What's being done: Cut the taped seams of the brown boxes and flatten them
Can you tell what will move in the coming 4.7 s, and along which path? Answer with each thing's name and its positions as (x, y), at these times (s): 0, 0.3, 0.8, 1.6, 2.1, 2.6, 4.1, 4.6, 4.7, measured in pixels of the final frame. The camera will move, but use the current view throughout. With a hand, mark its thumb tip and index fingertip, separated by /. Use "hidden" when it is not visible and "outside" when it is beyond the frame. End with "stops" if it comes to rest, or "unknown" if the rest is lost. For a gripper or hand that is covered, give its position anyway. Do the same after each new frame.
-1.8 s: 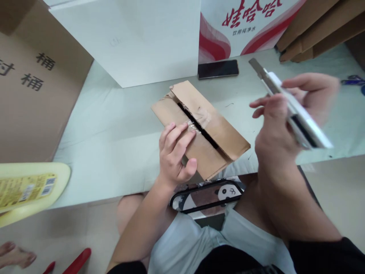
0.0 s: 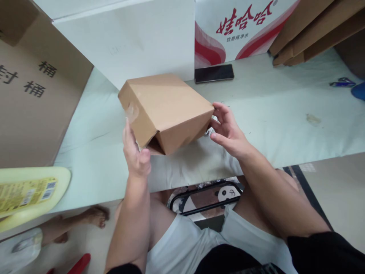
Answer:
small brown cardboard box: (165, 112) hidden (181, 108) (181, 125) (178, 145) (176, 143) (356, 18) outside outside
left hand: (146, 151)/(132, 115) (168, 159)/(125, 116) (170, 142)/(120, 117) unknown
right hand: (210, 135)/(209, 106) (210, 137)/(215, 107) (202, 133)/(228, 95) (224, 137)/(209, 119) (229, 146)/(208, 126) (209, 134)/(203, 123) (338, 77)/(358, 83) outside unknown

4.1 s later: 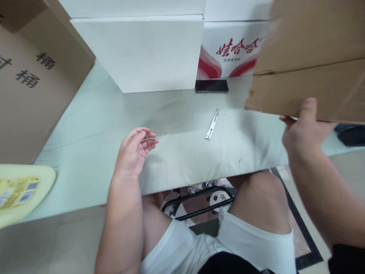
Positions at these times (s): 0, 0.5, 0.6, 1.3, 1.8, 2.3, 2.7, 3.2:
small brown cardboard box: (313, 61) (328, 36) (325, 39) (288, 68) stops
left hand: (147, 131)/(147, 132) (146, 131)/(145, 132) (148, 132)/(146, 133) (154, 139)/(149, 137) (165, 146)/(168, 143) (168, 145)/(170, 143) stops
right hand: (305, 97)/(317, 103) (327, 62)/(348, 53) unknown

